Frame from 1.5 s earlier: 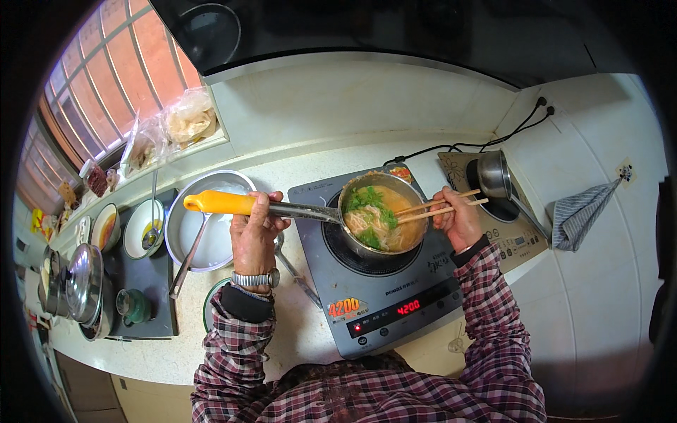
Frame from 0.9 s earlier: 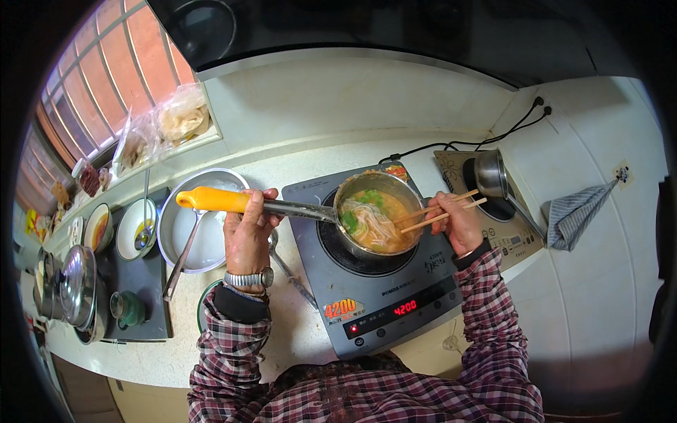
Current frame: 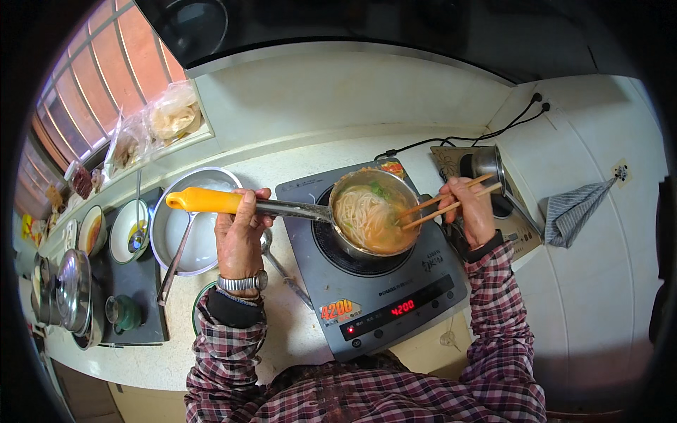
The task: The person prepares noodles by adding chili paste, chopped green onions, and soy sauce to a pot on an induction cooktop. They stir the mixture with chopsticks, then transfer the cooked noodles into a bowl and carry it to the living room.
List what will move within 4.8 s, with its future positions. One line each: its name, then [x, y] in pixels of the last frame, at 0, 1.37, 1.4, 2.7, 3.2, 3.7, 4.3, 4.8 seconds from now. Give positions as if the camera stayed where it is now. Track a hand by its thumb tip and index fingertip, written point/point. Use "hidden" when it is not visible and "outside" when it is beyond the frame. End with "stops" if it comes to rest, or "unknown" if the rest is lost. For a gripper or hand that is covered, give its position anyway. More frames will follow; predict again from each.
pair of wooden chopsticks: [447, 201] [441, 187] [441, 184] [437, 193] [445, 197] [448, 197] [427, 213] [427, 213]
left hand: [247, 192]/[252, 193] [248, 190]/[253, 188] [248, 190]/[254, 188] [250, 189]/[254, 185] [250, 188]/[255, 185] [236, 211]/[236, 199] [252, 415]/[253, 415] outside
right hand: [451, 180]/[443, 193] [463, 170]/[448, 176] [467, 166]/[452, 172] [440, 167]/[435, 180] [464, 171]/[451, 183] [472, 167]/[459, 181] [433, 299]/[423, 293] outside

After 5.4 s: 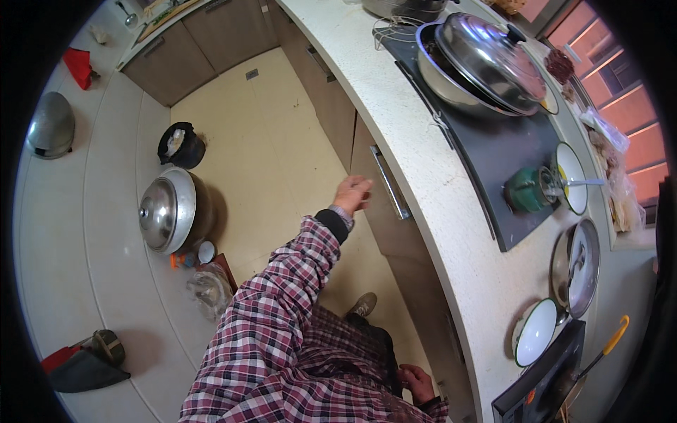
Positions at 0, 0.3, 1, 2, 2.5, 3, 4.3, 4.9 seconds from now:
soy sauce bottle with red handle: hidden hidden [352, 170] [355, 201] [525, 404] outside [530, 404] [552, 358]
tan bottle cap: hidden hidden hidden [377, 256] [410, 369] [444, 401] outside outside
brown cabinet door with metal handle: [378, 199] [380, 196] [320, 160] [311, 168] [377, 219] [377, 219] hidden hidden
left hand: [371, 183]/[366, 180] [399, 192]/[400, 198] [280, 184]/[290, 147] [271, 184]/[285, 152] [333, 357]/[364, 351] [402, 404]/[411, 398] outside [582, 401]/[572, 403]
right hand: [405, 370]/[402, 367] [373, 361]/[371, 359] [361, 280]/[358, 282] [356, 267]/[359, 265] [367, 373]/[374, 366] outside outside outside

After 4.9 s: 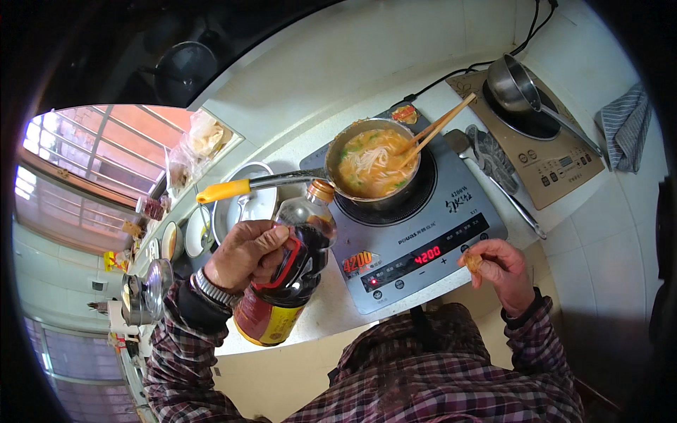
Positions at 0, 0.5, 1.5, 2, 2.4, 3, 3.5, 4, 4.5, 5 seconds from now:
soy sauce bottle with red handle: [288, 266] [284, 264] [278, 260] [275, 265] [278, 269] [324, 286] [342, 327] [275, 406] outside outside
tan bottle cap: [472, 260] [468, 256] [469, 256] [472, 254] [473, 255] [387, 183] [327, 296] [273, 387] [275, 406] [289, 399]
left hand: [282, 227]/[291, 249] [295, 210]/[295, 234] [296, 203]/[295, 225] [295, 205]/[293, 226] [296, 208]/[295, 231] [310, 262]/[321, 274] [311, 345]/[325, 351] [284, 411]/[296, 408] outside/[301, 420] [315, 413]/[315, 411]
right hand: [479, 263]/[473, 254] [474, 253]/[467, 248] [472, 248]/[462, 246] [475, 247]/[464, 246] [477, 247]/[465, 248] [401, 204]/[384, 174] [347, 290]/[311, 287] [281, 390]/[265, 382] [280, 412]/[270, 402] [286, 404]/[287, 395]

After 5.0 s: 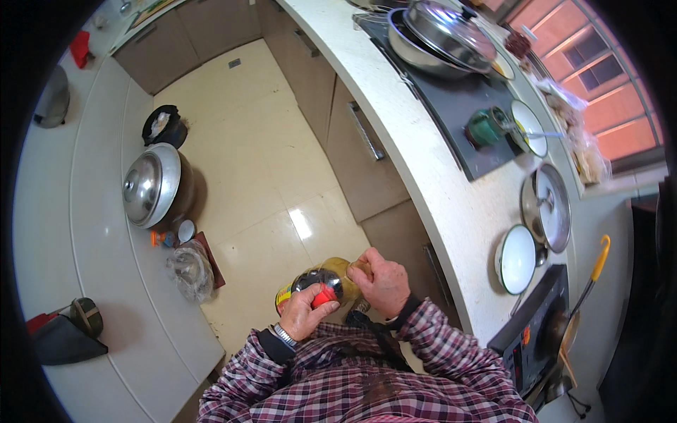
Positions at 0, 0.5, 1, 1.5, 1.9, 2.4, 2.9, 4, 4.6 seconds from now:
pair of wooden chopsticks: [568, 367] [568, 367] [568, 367] hidden hidden hidden hidden [568, 366] [596, 353]
soy sauce bottle with red handle: [320, 288] [302, 278] [306, 271] [343, 223] [361, 205] hidden hidden hidden hidden
tan bottle cap: [361, 272] [327, 281] [345, 246] [356, 224] [366, 208] hidden hidden hidden hidden
brown cabinet door with metal handle: [363, 157] [350, 150] [323, 138] [288, 121] [288, 121] [288, 121] [288, 121] hidden hidden
left hand: [336, 305]/[329, 295] [315, 302]/[307, 292] [329, 300]/[325, 279] [339, 231]/[335, 221] [355, 209]/[356, 202] [376, 207]/[378, 202] [276, 253]/[272, 248] [493, 321]/[482, 313] [596, 268]/[592, 278]
right hand: [351, 270]/[363, 265] [358, 169]/[374, 136] [263, 194]/[275, 154] [428, 222]/[440, 195] [421, 223]/[438, 203] [414, 225]/[428, 210] [407, 221]/[416, 201] [576, 369]/[569, 365] [600, 345]/[594, 343]

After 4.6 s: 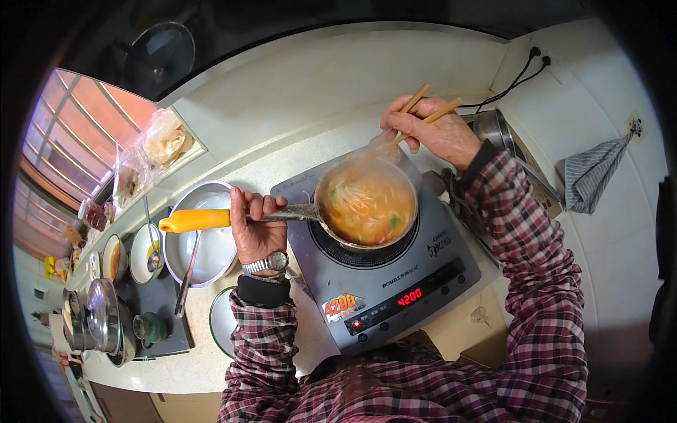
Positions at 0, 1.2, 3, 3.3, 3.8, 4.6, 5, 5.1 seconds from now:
pair of wooden chopsticks: [410, 122] [428, 157] [427, 163] [430, 178] [454, 167] [413, 179] [447, 153] [438, 151]
right hand: [389, 117]/[389, 128] [437, 137]/[436, 152] [452, 138]/[442, 145] [445, 163]/[433, 171] [478, 136]/[466, 149] [444, 155]/[434, 166] [461, 124]/[453, 140] [457, 127]/[449, 142]

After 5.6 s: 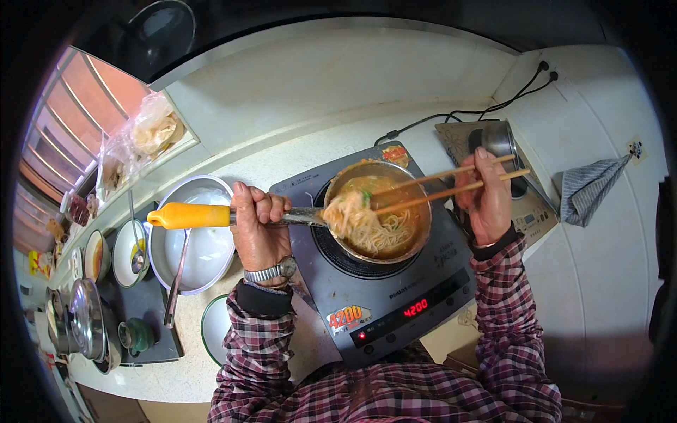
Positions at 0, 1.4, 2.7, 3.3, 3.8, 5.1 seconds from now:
pair of wooden chopsticks: [450, 185] [461, 184] [493, 223] [465, 225] [521, 375] [476, 331]
left hand: [232, 186]/[256, 197] [232, 185]/[256, 198] [240, 215]/[248, 198] [282, 354]/[284, 349] [270, 355]/[271, 351] [268, 340]/[272, 336]
right hand: [480, 151]/[467, 165] [474, 153]/[465, 170] [518, 207]/[502, 210] [511, 218]/[497, 221] [577, 293]/[554, 327] [461, 322]/[473, 285]

